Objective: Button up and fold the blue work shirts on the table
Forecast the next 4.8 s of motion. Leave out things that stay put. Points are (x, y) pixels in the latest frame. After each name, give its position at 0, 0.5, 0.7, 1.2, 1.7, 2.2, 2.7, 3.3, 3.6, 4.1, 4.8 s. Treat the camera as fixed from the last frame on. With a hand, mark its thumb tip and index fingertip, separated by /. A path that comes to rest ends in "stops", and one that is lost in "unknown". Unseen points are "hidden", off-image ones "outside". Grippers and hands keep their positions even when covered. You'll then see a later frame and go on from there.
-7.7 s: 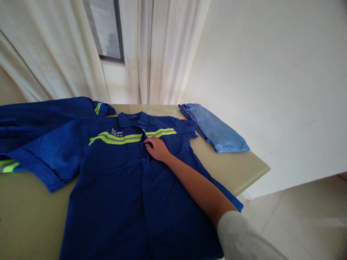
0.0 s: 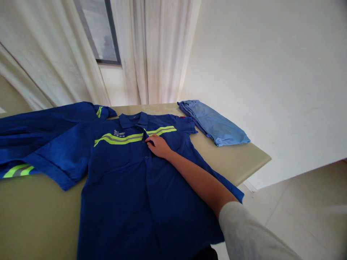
blue short-sleeved work shirt with reflective stripes: (149, 170) (149, 170) (149, 170) (147, 171) (148, 172) (148, 173) (147, 173) (141, 170) (140, 171) (140, 172) (135, 168)
right hand: (148, 143)/(144, 143) (148, 143)/(144, 143) (148, 143)/(144, 142) (151, 142)/(145, 141) (143, 144)/(144, 143) (144, 142)/(143, 144) (145, 140)/(147, 140) (141, 152)/(141, 152) (141, 149)/(142, 150) (141, 148)/(141, 150) (132, 165)/(134, 160)

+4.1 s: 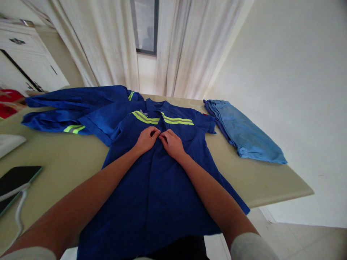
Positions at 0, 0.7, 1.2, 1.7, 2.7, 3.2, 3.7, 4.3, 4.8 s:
left hand: (160, 131)/(160, 134) (157, 125)/(158, 128) (155, 142)/(155, 146) (154, 139)/(154, 143) (157, 158)/(151, 163) (157, 159)/(151, 165) (157, 157)/(154, 164) (158, 168)/(146, 174) (160, 181)/(146, 185)
right hand: (160, 136)/(160, 138) (149, 149)/(151, 145) (154, 154)/(157, 149) (154, 150)/(155, 151) (146, 188)/(156, 180) (151, 177)/(153, 174) (154, 173)/(153, 174) (147, 196)/(152, 190) (153, 205)/(161, 205)

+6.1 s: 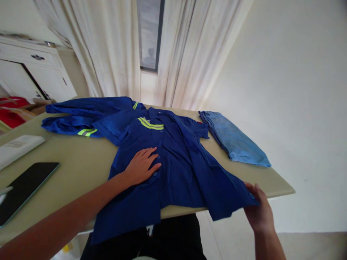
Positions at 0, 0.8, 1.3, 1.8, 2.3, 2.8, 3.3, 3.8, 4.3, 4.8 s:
blue short-sleeved work shirt with reflective stripes: (168, 155) (163, 166) (168, 166) (166, 165) (168, 159) (165, 159) (165, 159) (166, 160) (164, 160) (162, 160)
right hand: (251, 184)/(241, 185) (239, 216)/(230, 197) (246, 212)/(235, 197) (223, 188)/(216, 173) (183, 149)/(185, 144) (175, 140)/(180, 134) (176, 141)/(174, 138) (180, 133)/(178, 132) (166, 137)/(165, 138) (166, 137)/(165, 137)

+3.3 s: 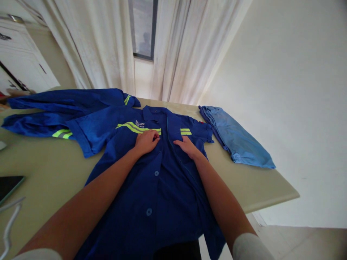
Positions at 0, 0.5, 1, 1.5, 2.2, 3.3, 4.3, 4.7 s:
right hand: (174, 141)/(172, 139) (179, 132)/(177, 131) (163, 137)/(161, 138) (163, 137)/(161, 137) (163, 137)/(163, 134) (165, 137)/(162, 137) (167, 138)/(166, 135) (166, 139)/(165, 136)

